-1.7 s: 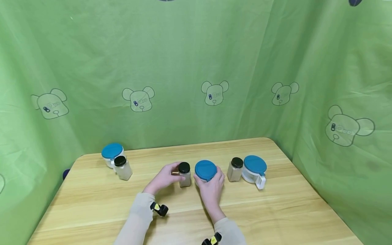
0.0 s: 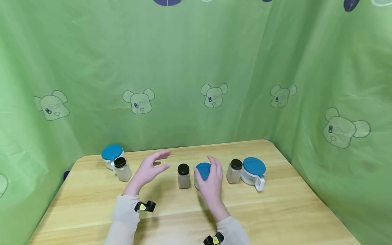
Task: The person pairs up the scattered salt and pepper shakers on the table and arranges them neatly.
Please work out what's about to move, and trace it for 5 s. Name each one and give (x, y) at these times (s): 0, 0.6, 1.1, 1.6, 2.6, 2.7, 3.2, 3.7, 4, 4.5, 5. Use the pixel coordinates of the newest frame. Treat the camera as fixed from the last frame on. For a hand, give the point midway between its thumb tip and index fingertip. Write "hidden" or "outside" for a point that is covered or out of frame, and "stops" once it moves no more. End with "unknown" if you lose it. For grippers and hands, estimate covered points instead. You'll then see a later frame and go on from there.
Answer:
glass shaker with black cap: (122, 169) (122, 169) (122, 169) (122, 169) (122, 169) (122, 169) (122, 169) (122, 172) (122, 172) (122, 172) (116, 174)
left hand: (181, 157) (166, 162) (149, 158) (134, 156) (133, 160) (133, 161) (131, 162) (134, 162) (133, 165) (134, 166) (129, 168)
right hand: (211, 161) (200, 162) (190, 162) (176, 161) (160, 161) (160, 161) (158, 162) (159, 162) (156, 161) (153, 160) (150, 159)

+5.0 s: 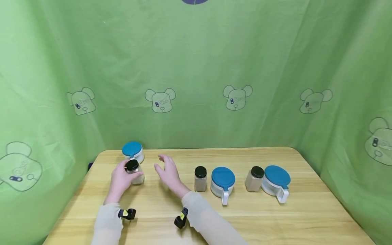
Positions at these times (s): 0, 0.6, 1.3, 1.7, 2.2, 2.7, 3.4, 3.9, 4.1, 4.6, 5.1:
glass shaker with black cap: (135, 172) (125, 176) (121, 177) (118, 176) (115, 176) (116, 176) (117, 177) (119, 177) (119, 177) (121, 177) (123, 176)
white seasoning pot with blue lid: (134, 152) (134, 152) (133, 152) (132, 152) (132, 152) (133, 152) (138, 153) (140, 154) (141, 154) (141, 156) (145, 159)
left hand: (147, 166) (137, 170) (134, 170) (131, 170) (128, 170) (128, 170) (130, 170) (132, 170) (133, 170) (135, 170) (137, 170)
right hand: (167, 158) (156, 154) (147, 152) (144, 149) (144, 148) (145, 149) (149, 150) (151, 150) (152, 150) (152, 151) (157, 154)

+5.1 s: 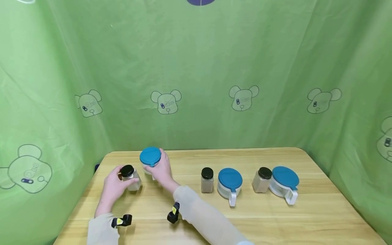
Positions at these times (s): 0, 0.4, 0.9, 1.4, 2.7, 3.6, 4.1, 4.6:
glass shaker with black cap: (130, 178) (132, 177) (136, 176) (139, 176) (147, 178) (149, 180) (151, 182) (153, 182)
white seasoning pot with blue lid: (151, 160) (155, 164) (161, 166) (165, 169) (173, 176) (173, 181) stops
left hand: (144, 172) (145, 171) (149, 170) (151, 170) (157, 172) (158, 175) (161, 176) (163, 178)
right hand: (163, 156) (166, 159) (172, 162) (176, 166) (184, 172) (185, 177) stops

